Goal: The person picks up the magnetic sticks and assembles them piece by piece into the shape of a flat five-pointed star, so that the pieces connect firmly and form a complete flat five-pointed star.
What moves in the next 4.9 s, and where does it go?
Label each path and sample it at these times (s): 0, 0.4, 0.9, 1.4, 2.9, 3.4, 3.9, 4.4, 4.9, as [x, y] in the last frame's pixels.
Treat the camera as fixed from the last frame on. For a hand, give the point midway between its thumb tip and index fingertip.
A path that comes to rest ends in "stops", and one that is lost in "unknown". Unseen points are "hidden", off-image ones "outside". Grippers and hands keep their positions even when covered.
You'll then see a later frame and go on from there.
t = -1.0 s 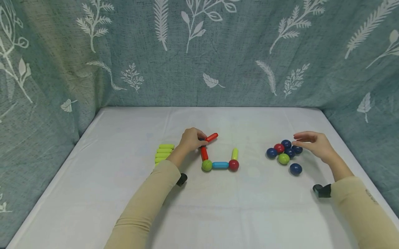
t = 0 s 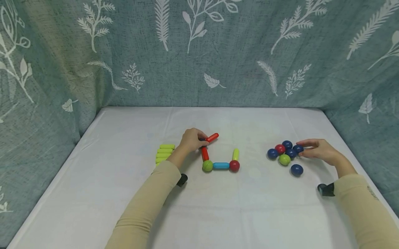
dark blue magnetic ball: [298, 149] [299, 146] [278, 131] [237, 135] [223, 138] [220, 138] [208, 142] [204, 146] [203, 147]
left hand: [200, 140] [200, 140] [200, 142] [200, 145] [200, 146] [197, 149] [197, 160] [202, 168] [199, 165]
right hand: [287, 147] [288, 144] [267, 130] [229, 134] [221, 165] [226, 166] [230, 155] [231, 149] [230, 148]

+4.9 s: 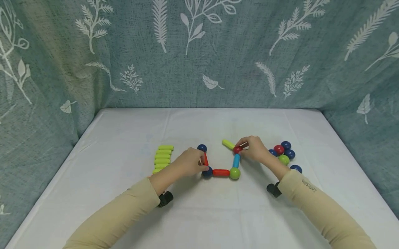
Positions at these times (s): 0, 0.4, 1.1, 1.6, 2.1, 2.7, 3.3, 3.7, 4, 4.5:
lime green magnetic stick: [166, 147] [166, 148] [167, 148] [173, 140] [198, 135] [212, 142] stops
left hand: [198, 167] [171, 148] [158, 146] [164, 140] [190, 135] [203, 141] [202, 144] stops
right hand: [228, 149] [228, 150] [229, 150] [229, 150] [229, 150] [229, 150] [230, 149] [237, 144] [258, 136] [274, 138]

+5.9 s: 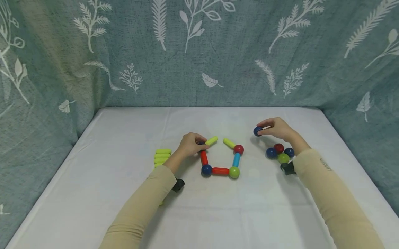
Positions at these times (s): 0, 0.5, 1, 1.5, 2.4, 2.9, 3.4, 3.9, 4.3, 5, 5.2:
dark blue magnetic ball: [202, 147] [202, 147] [202, 147] [202, 147] [200, 147] [200, 149] [199, 157] stops
lime green magnetic stick: [211, 141] [212, 140] [211, 140] [211, 141] [210, 142] [208, 143] [205, 148] stops
dark blue magnetic ball: [258, 131] [232, 134] [221, 134] [220, 135] [219, 136] [216, 136] [210, 139] stops
left hand: [200, 143] [200, 143] [200, 143] [200, 144] [199, 144] [197, 147] [194, 155] [191, 154] [165, 145] [157, 149] [160, 144]
right hand: [248, 129] [223, 132] [213, 132] [220, 137] [227, 145] [229, 141] [229, 159] stops

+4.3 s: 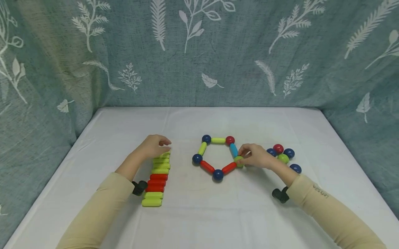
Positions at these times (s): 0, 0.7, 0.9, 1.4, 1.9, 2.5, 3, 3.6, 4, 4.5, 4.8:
dark blue magnetic ball: [197, 160] [197, 159] [197, 160] [197, 159] [197, 159] [198, 159] [197, 160] [201, 166] [209, 173] [219, 176] [219, 176]
lime green magnetic stick: [203, 149] [203, 148] [202, 149] [202, 149] [202, 148] [203, 149] [202, 150] [202, 154] [204, 161] [208, 167] [209, 168]
dark blue magnetic ball: [206, 139] [206, 139] [206, 140] [206, 139] [206, 139] [206, 140] [206, 141] [204, 143] [200, 150] [200, 158] [200, 159]
lime green magnetic stick: [163, 151] [163, 151] [166, 146] [192, 127] [212, 128] [214, 131] [212, 132] [207, 133] [199, 139] [196, 143] [195, 145]
left hand: [164, 146] [156, 149] [159, 145] [184, 128] [203, 129] [205, 132] [203, 133] [197, 141] [193, 148] [193, 157] [191, 157]
right hand: [229, 158] [229, 158] [229, 158] [229, 158] [229, 158] [229, 158] [229, 157] [232, 152] [230, 145] [226, 140] [226, 140]

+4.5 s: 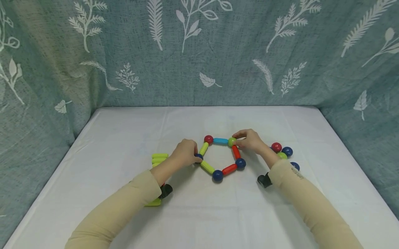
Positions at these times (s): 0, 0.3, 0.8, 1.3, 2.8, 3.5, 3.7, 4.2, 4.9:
dark blue magnetic ball: [218, 176] [218, 176] [218, 176] [217, 176] [217, 176] [217, 176] [217, 176] [218, 176] [208, 178]
lime green magnetic stick: [195, 142] [194, 145] [191, 149] [192, 149] [192, 149] [192, 150] [192, 150] [193, 150] [195, 144]
lime green magnetic stick: [160, 156] [160, 156] [160, 156] [161, 156] [198, 139] [197, 140] [197, 140] [197, 140] [204, 137]
left hand: [192, 157] [189, 156] [160, 152] [152, 153] [188, 137] [188, 139] [188, 139] [189, 154] [190, 154]
right hand: [224, 139] [224, 139] [225, 139] [225, 139] [225, 139] [225, 139] [225, 139] [224, 139] [228, 148]

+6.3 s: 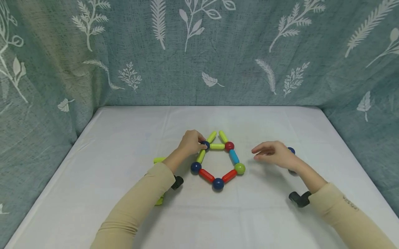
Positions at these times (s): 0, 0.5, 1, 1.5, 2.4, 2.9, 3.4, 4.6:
dark blue magnetic ball: [291, 150] [291, 150] [289, 152] [287, 143] [225, 124] [217, 128] stops
right hand: [244, 153] [272, 141] [278, 148] [276, 140] [216, 123] [210, 127] [213, 130] [228, 165]

